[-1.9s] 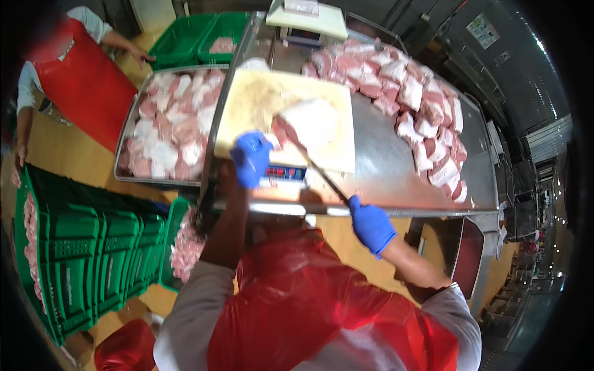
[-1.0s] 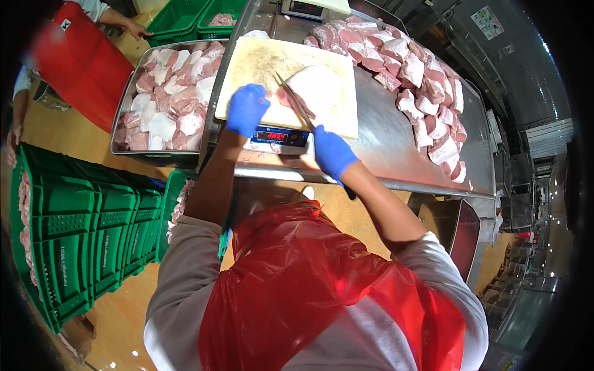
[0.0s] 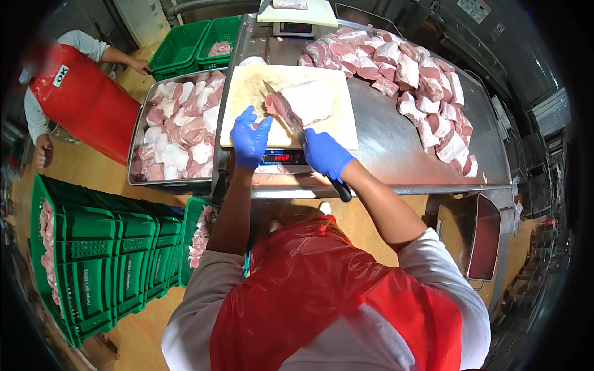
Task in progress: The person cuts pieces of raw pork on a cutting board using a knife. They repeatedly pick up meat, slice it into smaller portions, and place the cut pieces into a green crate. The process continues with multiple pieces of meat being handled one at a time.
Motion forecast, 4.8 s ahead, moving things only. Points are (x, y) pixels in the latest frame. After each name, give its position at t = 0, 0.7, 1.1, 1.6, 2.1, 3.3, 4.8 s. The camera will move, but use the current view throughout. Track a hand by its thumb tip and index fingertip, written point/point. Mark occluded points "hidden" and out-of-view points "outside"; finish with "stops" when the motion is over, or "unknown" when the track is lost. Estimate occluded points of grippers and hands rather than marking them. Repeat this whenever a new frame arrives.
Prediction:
large black-handled knife: (295, 125) (242, 173) (336, 104) (364, 98) (320, 85) (310, 107) (280, 127)
short fat-capped pork chunk: (307, 102) (307, 102) (307, 102) (309, 102) (289, 101) (289, 101) (203, 188)
thin pink pork trimming: (273, 106) (210, 169) hidden hidden hidden hidden hidden
left hand: (271, 120)/(255, 108) (198, 176)/(198, 172) (177, 228)/(170, 218) (289, 84)/(292, 78) (276, 132)/(270, 121) (302, 134)/(299, 131) (203, 182)/(207, 176)
right hand: (306, 145)/(309, 141) (264, 187)/(265, 180) (341, 132)/(338, 133) (360, 115)/(355, 109) (329, 108)/(329, 107) (333, 124)/(336, 120) (301, 156)/(291, 149)

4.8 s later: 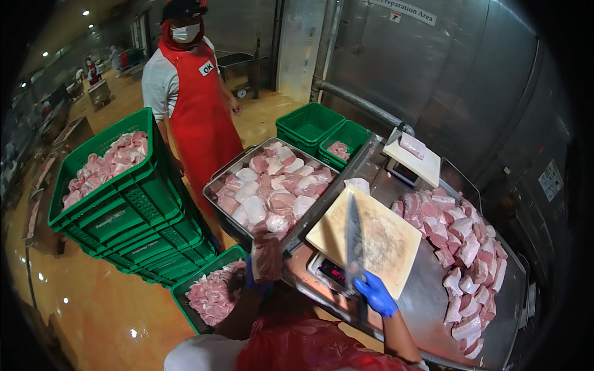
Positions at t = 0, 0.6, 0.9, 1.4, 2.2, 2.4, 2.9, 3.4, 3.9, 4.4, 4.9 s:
large black-handled knife: (354, 252) (416, 277) (425, 314) (441, 313) (441, 340) (440, 334) (431, 296) (409, 280) (412, 282) (427, 267) (439, 251)
long fat-capped pork loin piece: hidden hidden hidden hidden (393, 211) (408, 203) (372, 248) stops
left hand: (268, 249)/(273, 248) (304, 168)/(301, 161) (259, 208)/(252, 201) (420, 218)/(420, 212) (407, 206)/(398, 201) (407, 193)/(407, 197) (379, 282)/(383, 280) (343, 247)/(345, 222) (354, 252)/(360, 225) (332, 243)/(330, 224) (348, 254)/(351, 230)
right hand: (355, 282)/(350, 272) (405, 300)/(399, 295) (414, 327)/(408, 326) (429, 326)/(426, 326) (430, 351)/(426, 351) (431, 344)/(428, 344) (423, 313)/(420, 313) (399, 300)/(396, 299) (398, 303)/(395, 301) (417, 284)/(414, 282) (425, 265)/(429, 259)

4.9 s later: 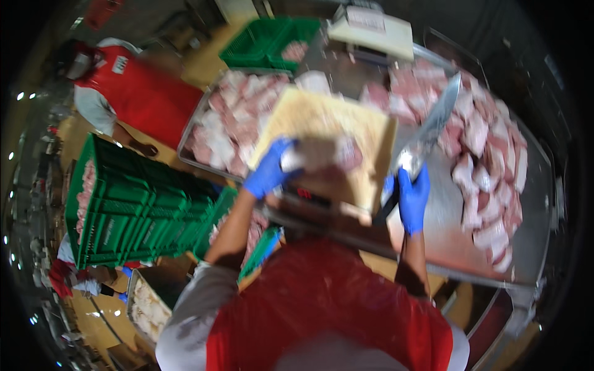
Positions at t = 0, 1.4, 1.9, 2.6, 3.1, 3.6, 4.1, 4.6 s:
large black-handled knife: (420, 146) (340, 211) (305, 168) (357, 142) (311, 153) (345, 220) (302, 171) (386, 209)
long fat-capped pork loin piece: (321, 155) (323, 157) (323, 157) (309, 157) (324, 150) (325, 155) stops
left hand: (300, 169)/(294, 141) (285, 175)/(282, 176) (295, 174)/(283, 163) (282, 148)/(285, 136) (291, 173)/(290, 165) (275, 163)/(274, 161) (287, 167)/(276, 156) (201, 206)/(198, 193)
right hand: (402, 167)/(407, 157) (356, 241)/(360, 235) (322, 196)/(322, 184) (350, 149)/(352, 143) (314, 176)/(322, 172) (365, 254)/(367, 245) (312, 201)/(317, 188) (374, 237)/(377, 238)

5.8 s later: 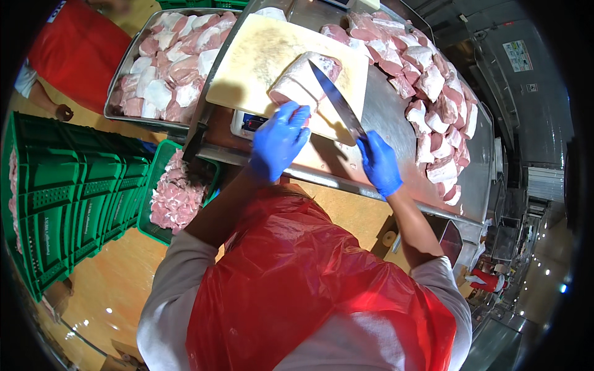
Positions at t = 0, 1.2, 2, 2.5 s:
large black-handled knife: (344, 111) (367, 142) (318, 96) (327, 152)
left hand: (297, 125)/(297, 117) (163, 168)/(160, 155) (277, 104)/(282, 83) (235, 107)/(233, 97)
right hand: (359, 144)/(364, 141) (363, 172)/(367, 169) (315, 125)/(321, 123) (348, 188)/(350, 183)

